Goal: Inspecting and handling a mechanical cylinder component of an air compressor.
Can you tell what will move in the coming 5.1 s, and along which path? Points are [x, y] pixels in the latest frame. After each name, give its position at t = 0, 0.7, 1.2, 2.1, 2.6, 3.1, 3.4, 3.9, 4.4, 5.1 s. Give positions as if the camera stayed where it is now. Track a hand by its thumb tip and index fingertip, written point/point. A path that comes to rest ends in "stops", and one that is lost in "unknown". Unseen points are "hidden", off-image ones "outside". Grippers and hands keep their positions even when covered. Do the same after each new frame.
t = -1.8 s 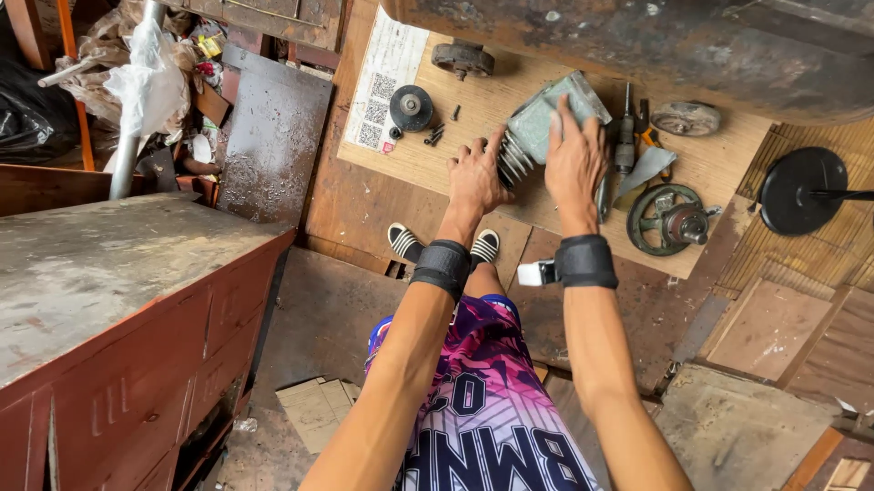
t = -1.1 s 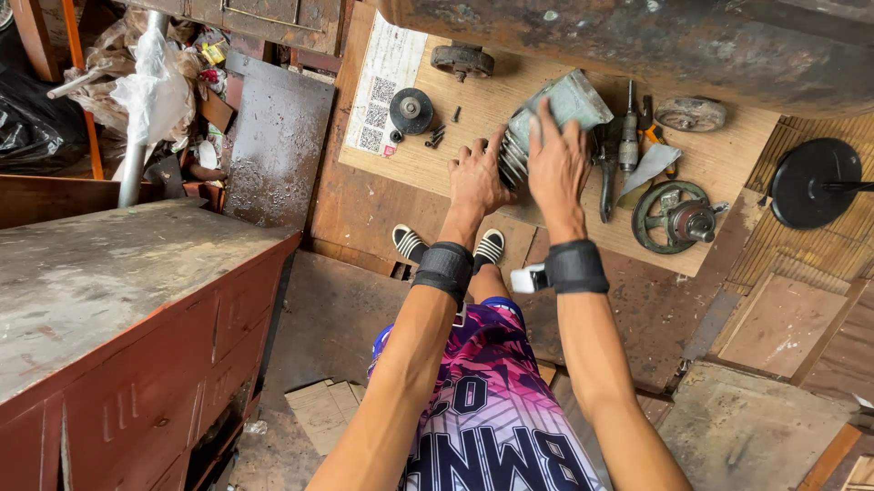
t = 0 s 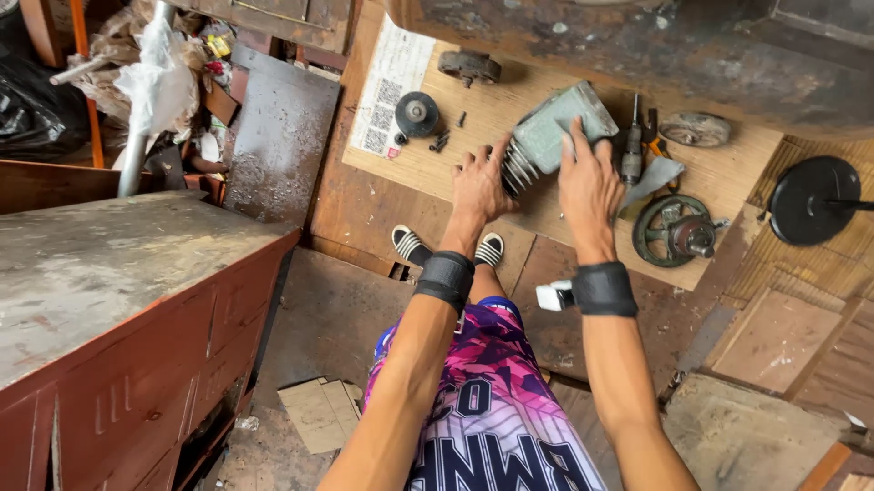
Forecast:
gray-green compressor pump with finned cylinder: [539, 139] [575, 145] [593, 138] [570, 144] [573, 140] [569, 137] [566, 137] [557, 144] [557, 161] [553, 155]
gray sandpaper piece: [576, 123] [584, 142] [580, 127] [600, 123] [601, 104] [603, 105] [594, 115] [541, 166] [575, 181] [542, 126]
left hand: [514, 210]/[507, 132] [551, 189]/[525, 128] [593, 143]/[574, 132] [615, 128]/[588, 125] [613, 98]/[572, 102] [610, 110]/[574, 117] [598, 106]/[558, 101] [538, 152]/[514, 151] [566, 183]/[545, 168] [543, 202]/[497, 167]
right hand: [565, 143]/[578, 120] [615, 140]/[594, 144] [643, 126]/[659, 98] [648, 96]/[634, 100] [645, 93]/[632, 96] [643, 92]/[632, 93] [643, 90]/[630, 91] [636, 102]/[635, 98] [577, 181]/[582, 153] [532, 130]/[548, 117]

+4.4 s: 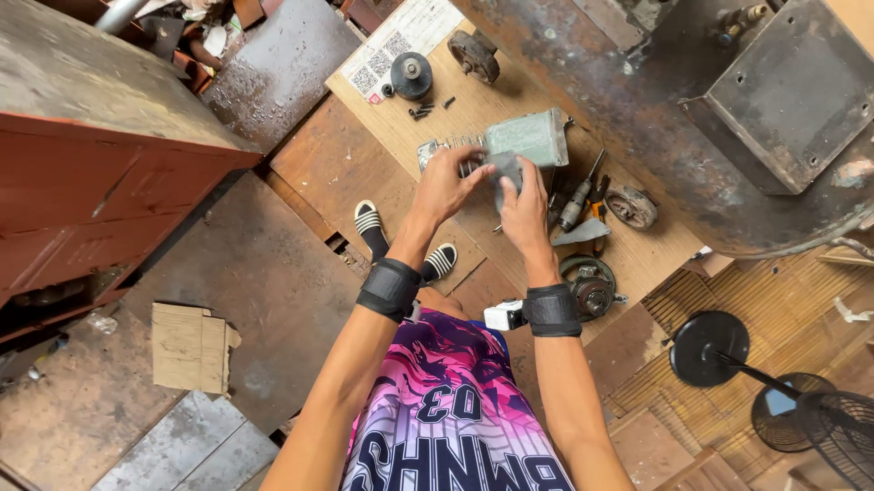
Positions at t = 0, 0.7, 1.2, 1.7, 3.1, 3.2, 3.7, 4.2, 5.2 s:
gray sandpaper piece: [503, 175] [500, 126] [499, 113] [497, 118] [513, 169] [507, 167] [507, 186] [509, 180] [523, 159]
left hand: [494, 168]/[484, 151] [473, 188]/[449, 139] [468, 177]/[447, 133] [465, 176]/[447, 132] [467, 176]/[447, 131] [466, 177]/[447, 132] [463, 175]/[442, 128] [455, 186]/[446, 128] [456, 185]/[449, 132]
right hand: [506, 179]/[518, 156] [490, 124]/[508, 123] [488, 109]/[507, 108] [486, 116]/[503, 114] [511, 146]/[524, 159] [505, 144]/[520, 157] [503, 173]/[515, 179] [509, 169]/[519, 169] [522, 148]/[540, 160]

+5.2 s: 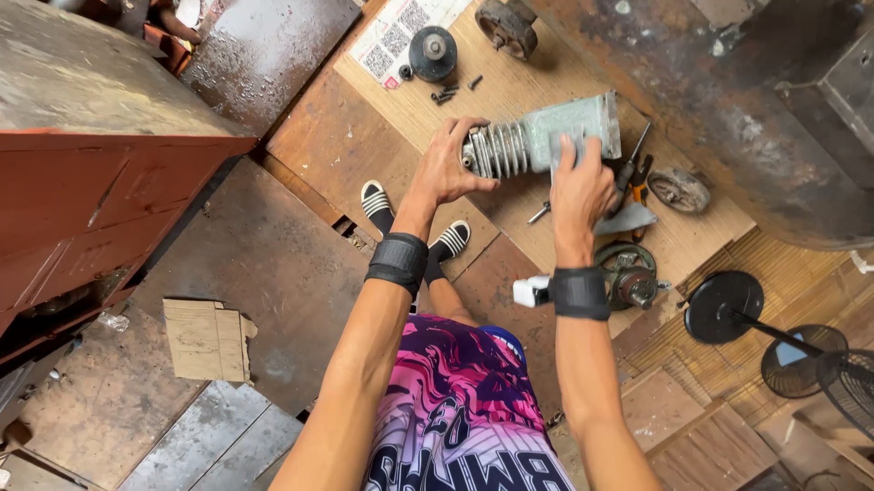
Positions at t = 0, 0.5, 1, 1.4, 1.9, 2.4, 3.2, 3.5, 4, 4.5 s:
gray sandpaper piece: [565, 150] [566, 152] [552, 148] [576, 154] [552, 163] [584, 189] [600, 209] [606, 205] [615, 200] [627, 194]
left hand: [493, 185]/[484, 125] [489, 185]/[481, 125] [490, 183]/[478, 121] [489, 185]/[478, 121] [546, 196]/[545, 144] [573, 228]/[577, 181] [570, 204]/[574, 194] [572, 194]/[576, 188] [581, 224]/[590, 181] [587, 206]/[569, 224]
right hand: [565, 139]/[583, 150] [565, 140]/[596, 145] [532, 175]/[571, 129] [566, 156]/[584, 154] [555, 172]/[583, 144] [571, 210]/[592, 169] [595, 218]/[606, 201] [598, 249]/[638, 191] [601, 229]/[622, 190] [603, 203]/[617, 191]

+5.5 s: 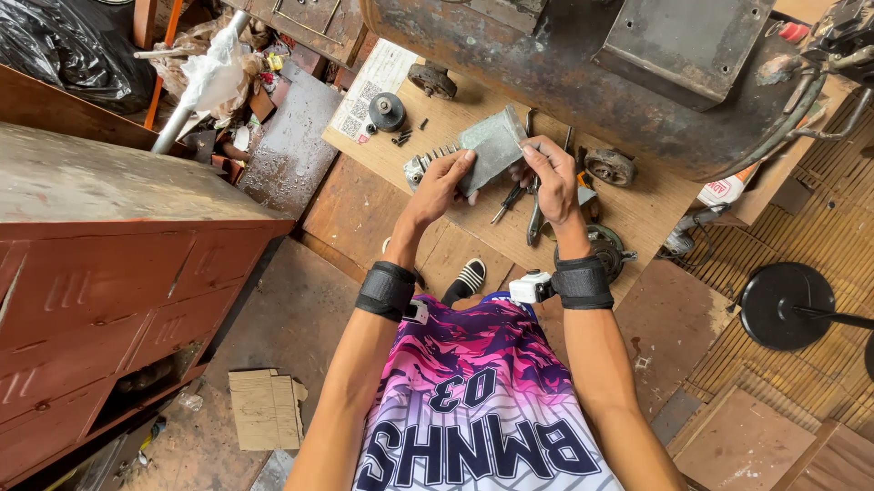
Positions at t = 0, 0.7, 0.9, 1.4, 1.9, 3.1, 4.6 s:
gray sandpaper piece: [492, 160] [486, 160] [483, 158] [494, 138] [492, 131] [497, 126] [490, 139]
left hand: [469, 152]/[481, 173] [481, 160]/[478, 173] [483, 165]/[473, 172] [472, 150]/[474, 98] [499, 125]/[479, 109] [502, 120]/[472, 114] [504, 135]/[475, 136]
right hand: [531, 147]/[515, 153] [516, 154]/[513, 162] [511, 158]/[514, 158] [529, 121]/[526, 120] [533, 123]/[525, 119] [535, 121]/[529, 118] [529, 136]/[523, 132]

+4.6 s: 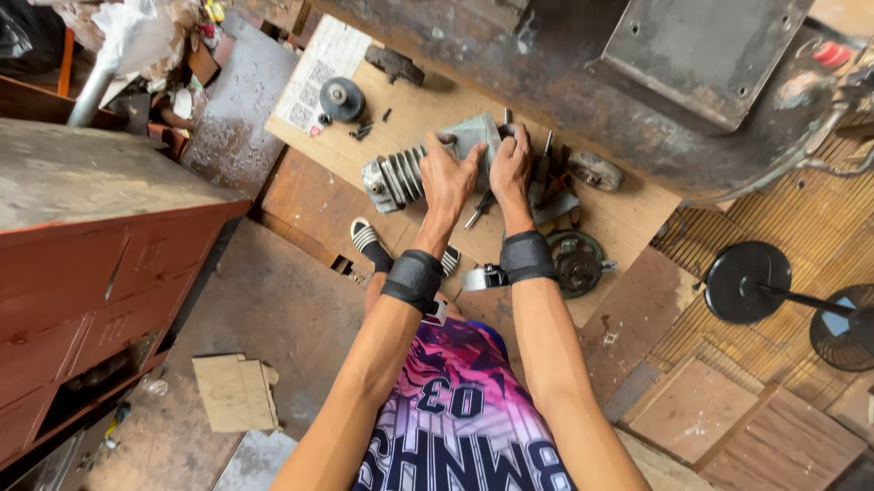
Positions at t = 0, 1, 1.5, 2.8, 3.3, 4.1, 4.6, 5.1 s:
gray sandpaper piece: [467, 146] [465, 143] [464, 144] [469, 140] [473, 138] [436, 141] [465, 138] [474, 132]
left hand: [483, 143]/[450, 141] [477, 140]/[442, 134] [479, 141]/[445, 135] [468, 129]/[434, 115] [475, 122]/[441, 109] [449, 136]/[415, 125] [468, 127]/[435, 115] [474, 121]/[441, 108]

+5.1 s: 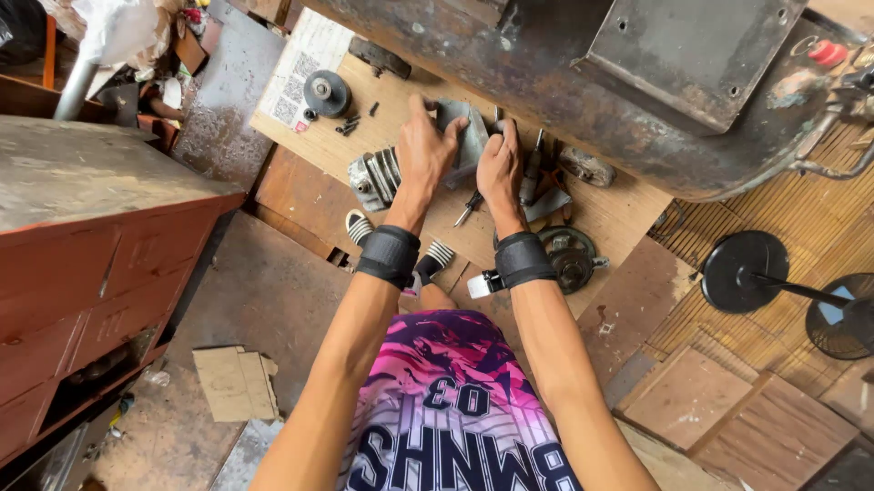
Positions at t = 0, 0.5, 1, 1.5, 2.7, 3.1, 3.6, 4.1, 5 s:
gray sandpaper piece: [463, 130] [434, 135] [430, 148] [430, 149] [428, 185] [469, 193] [483, 206] [475, 212] [481, 188]
left hand: [463, 118]/[430, 105] [446, 130]/[415, 119] [442, 150]/[410, 132] [439, 150]/[406, 132] [436, 170]/[418, 154] [455, 210]/[453, 179] [392, 208]/[375, 148] [391, 206]/[376, 149] [387, 211]/[355, 140]
right hand: [500, 135]/[496, 130] [499, 138]/[496, 134] [502, 136]/[507, 123] [500, 134]/[495, 130] [501, 133]/[501, 127] [469, 192]/[479, 180] [474, 199]/[492, 190] [462, 215]/[483, 198] [450, 182]/[495, 163]

